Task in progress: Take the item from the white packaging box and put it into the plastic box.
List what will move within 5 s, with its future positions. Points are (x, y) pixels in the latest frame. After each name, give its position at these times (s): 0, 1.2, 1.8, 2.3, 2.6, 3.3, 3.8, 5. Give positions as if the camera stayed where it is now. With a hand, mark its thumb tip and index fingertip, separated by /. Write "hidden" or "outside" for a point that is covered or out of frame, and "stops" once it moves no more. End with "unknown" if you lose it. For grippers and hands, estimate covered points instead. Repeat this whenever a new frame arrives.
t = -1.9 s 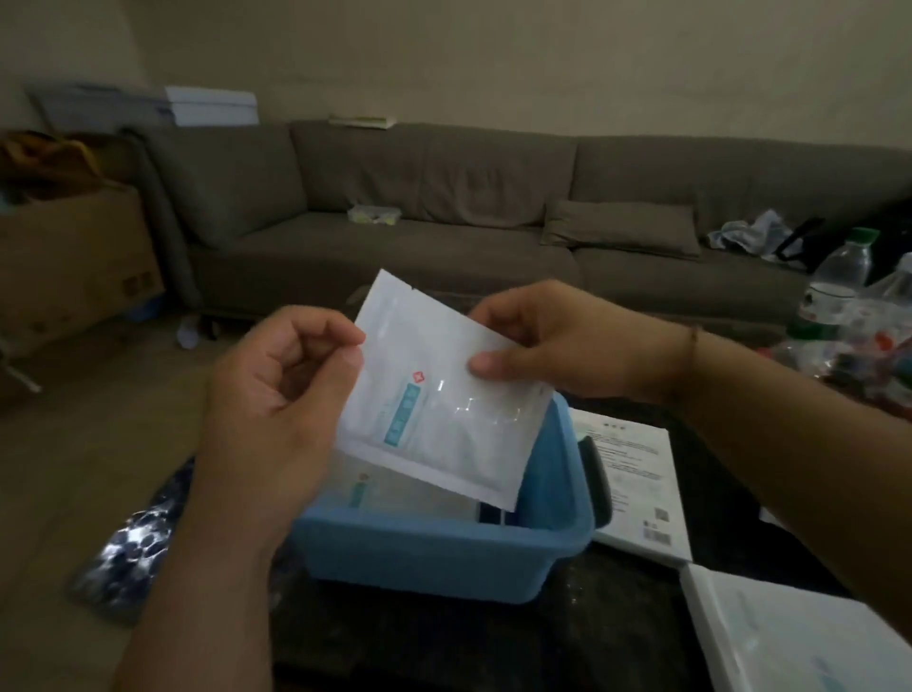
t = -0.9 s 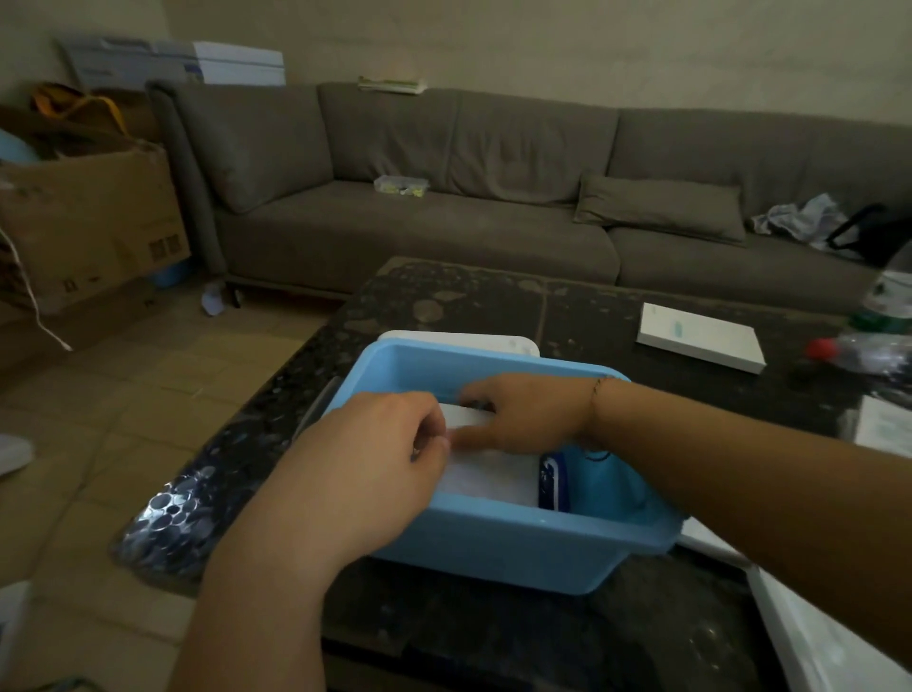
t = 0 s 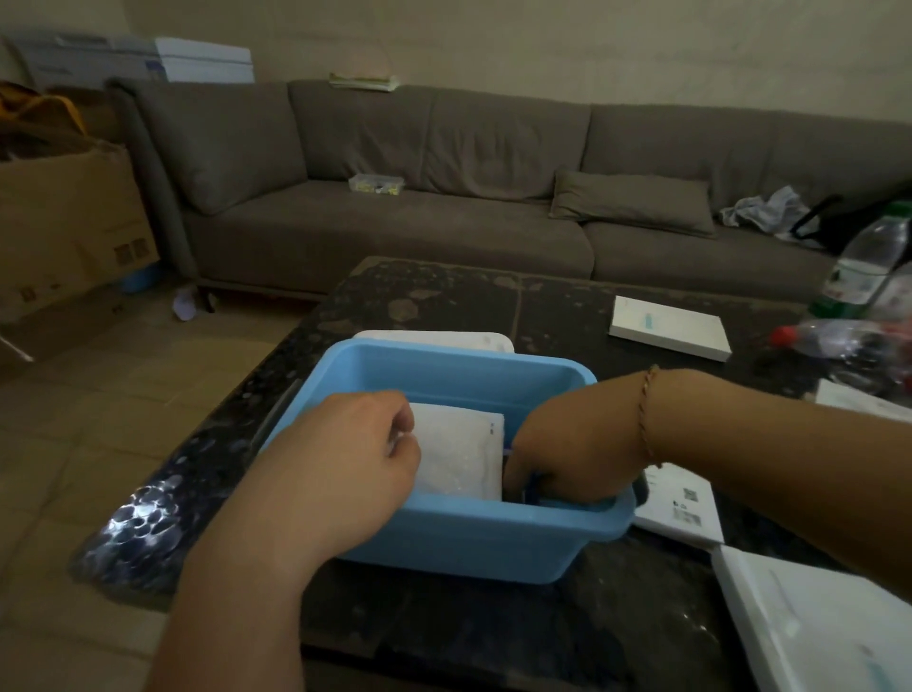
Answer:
white sachet with teal label: hidden hidden hidden outside (864, 542) (426, 423) (434, 441) (430, 448)
white packaging box with end flap: (819, 628) (909, 679) outside outside (773, 637) (773, 637) (773, 637) (866, 661)
left hand: (422, 414)/(431, 413) (809, 635)/(843, 650) (839, 635)/outside (847, 555)/(787, 622) (705, 476)/(707, 463) (294, 312)/(308, 312) (412, 398)/(417, 399) unknown
right hand: (530, 488)/(496, 505) (860, 668)/outside (884, 676)/outside outside outside (459, 413)/(463, 359) (428, 441)/(447, 386) unknown

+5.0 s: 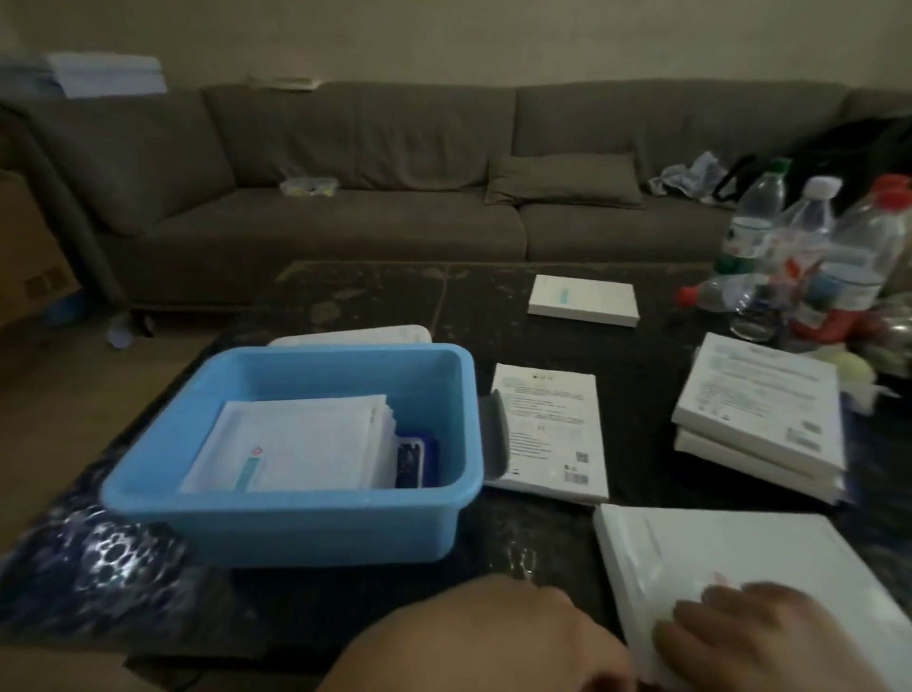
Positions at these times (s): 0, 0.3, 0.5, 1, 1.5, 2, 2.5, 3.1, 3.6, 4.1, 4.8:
white sachet with teal label: hidden hidden hidden hidden (641, 574) (549, 496) (342, 346) (288, 440) stops
white packaging box with end flap: (741, 584) (764, 587) (768, 586) (787, 583) (801, 577) (570, 583) (570, 583) (570, 583) (570, 583) (570, 583) (808, 583)

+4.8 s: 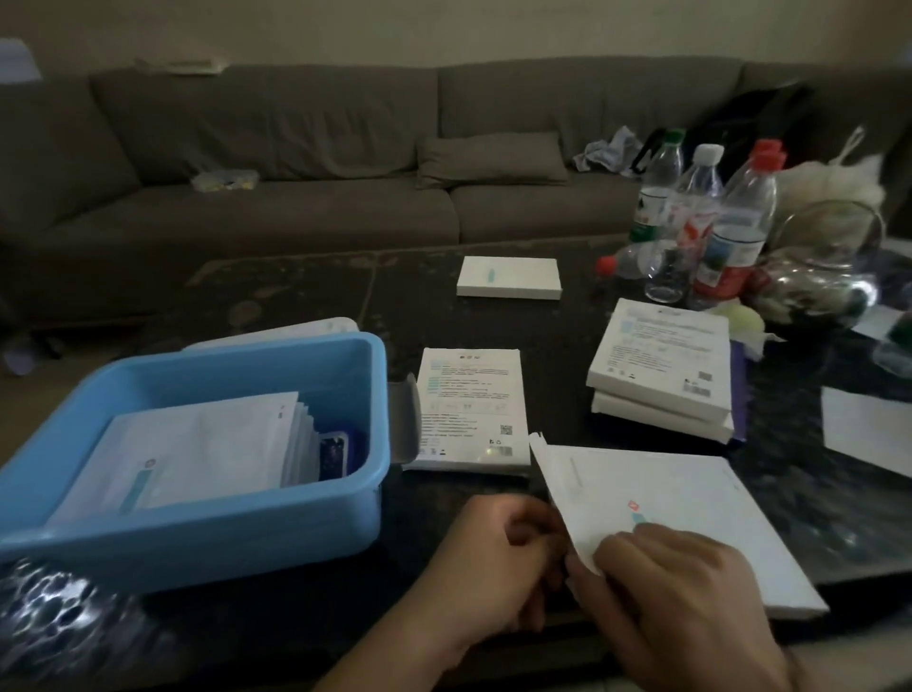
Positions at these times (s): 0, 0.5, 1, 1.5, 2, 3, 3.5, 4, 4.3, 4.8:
white sachet with teal label: hidden hidden (492, 526) (290, 423) (170, 373) (157, 455) (177, 452) stops
white packaging box with end flap: (670, 517) (679, 513) (677, 513) (372, 549) (372, 549) (372, 549) (372, 549) (641, 509) (664, 507) (672, 502)
left hand: (568, 527)/(588, 529) (603, 527)/(617, 524) (483, 497)/(482, 464) (183, 411)/(249, 395) (27, 432)/(15, 365) outside outside (513, 534)/(495, 548) (550, 541)/(566, 539) (595, 539)/(597, 538)
right hand: (573, 551)/(619, 597) (588, 552)/(642, 610) (599, 562)/(645, 605) (519, 371)/(485, 372) (283, 340)/(287, 287) (201, 409)/(213, 328) (256, 332)/(265, 314) (564, 581)/(563, 589) (552, 536)/(602, 584) (575, 522)/(617, 578)

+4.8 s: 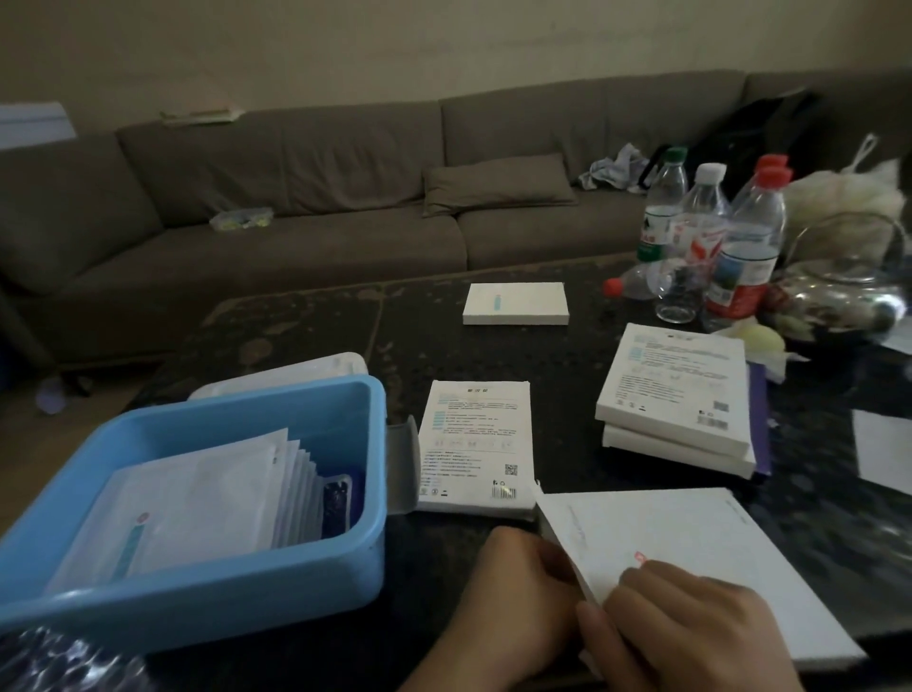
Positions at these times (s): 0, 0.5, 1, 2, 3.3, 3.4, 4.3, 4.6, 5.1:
white sachet with teal label: hidden (544, 592) (367, 587) (153, 508) (154, 522) stops
white sachet with teal label: hidden hidden hidden hidden hidden hidden hidden (571, 578) (457, 593)
white packaging box with end flap: (684, 559) (685, 556) (656, 601) hidden hidden (660, 562) (688, 567) (688, 558) (523, 586)
left hand: (606, 595)/(610, 589) (516, 565)/(544, 555) (297, 583)/(374, 511) outside unknown
right hand: (580, 582)/(631, 641) (603, 584)/(646, 641) (537, 471)/(516, 512) (197, 483)/(235, 395) unknown

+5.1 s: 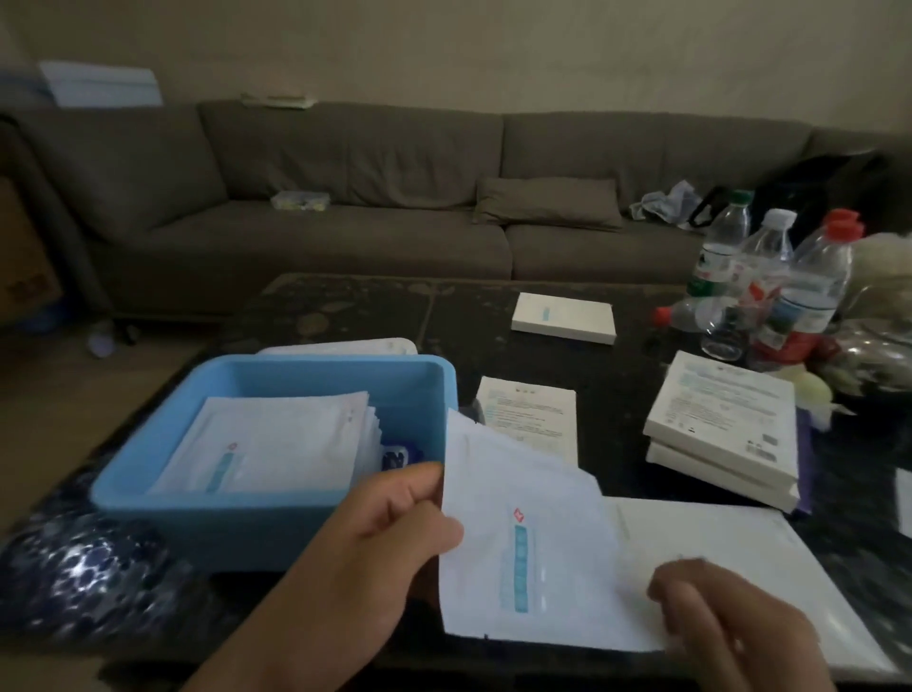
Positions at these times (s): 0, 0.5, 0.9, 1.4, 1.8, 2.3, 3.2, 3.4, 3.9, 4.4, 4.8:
white sachet with teal label: (539, 549) (348, 377) (300, 429) (306, 441) (306, 440) (263, 445) stops
white packaging box with end flap: (734, 571) (734, 571) (734, 571) (734, 571) (734, 571) (734, 571) (702, 496) (711, 499) (707, 511) (721, 525) (729, 530)
left hand: (472, 533)/(523, 484) (204, 409)/(200, 368) (41, 377)/(52, 377) (225, 406)/(218, 396) (239, 404)/(233, 383) (345, 439)/(351, 441) (642, 444)/(655, 403) (627, 428)/(634, 406) (626, 431)/(649, 418) (665, 468)/(669, 456) (658, 481)/(656, 467)
right hand: (651, 561)/(628, 592) (383, 376)/(399, 284) (318, 420)/(322, 342) (279, 434)/(313, 347) (313, 472)/(289, 363) (574, 578)/(546, 504) (873, 452)/(774, 396) (855, 440)/(787, 420) (814, 471)/(778, 460) (762, 393)/(657, 488) (748, 460)/(681, 471)

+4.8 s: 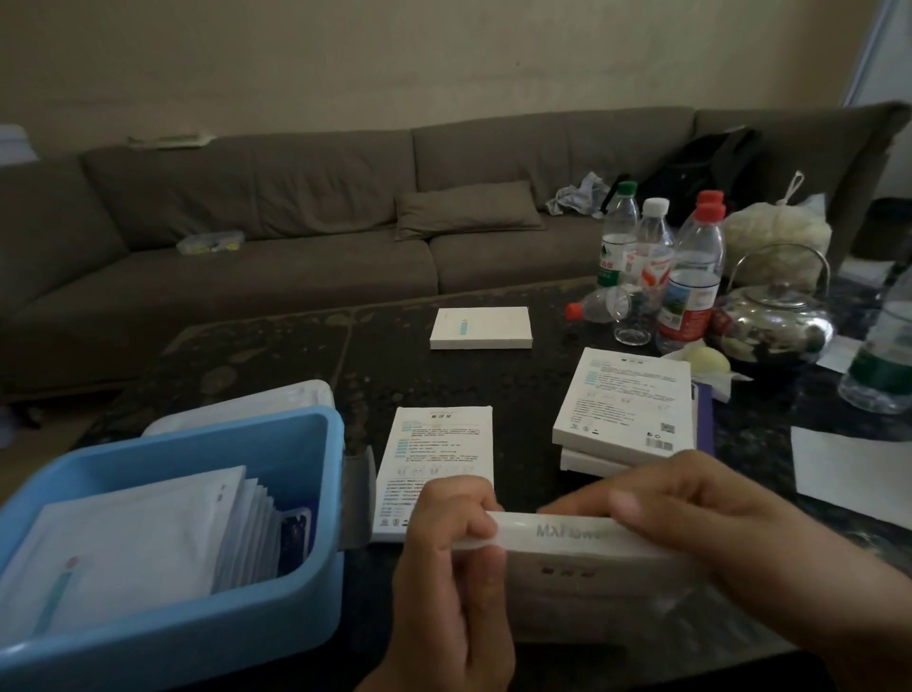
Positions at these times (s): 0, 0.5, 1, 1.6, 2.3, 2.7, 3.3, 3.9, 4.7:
white packaging box with end flap: (577, 574) (586, 582) (567, 552) (540, 528) (527, 526) (522, 514) (447, 446) (439, 439) (424, 446)
closed white packaging box: (482, 327) (482, 327) (482, 327) (482, 327) (482, 327) (482, 327) (482, 327) (475, 327) (542, 354)
left hand: (501, 533)/(502, 516) (604, 565)/(521, 543) (585, 568)/(547, 581) (558, 533)/(503, 520) (544, 485)/(503, 464) (534, 499)/(477, 428) (521, 511)/(498, 440) (514, 444)/(516, 452) (558, 430)/(465, 364)
right hand: (588, 491)/(533, 512) (629, 581)/(601, 578) (630, 687)/(578, 671) (578, 538)/(585, 538) (540, 548)/(536, 557) (590, 496)/(610, 452) (490, 422)/(480, 405) (474, 352)/(480, 316) (612, 339)/(577, 342)

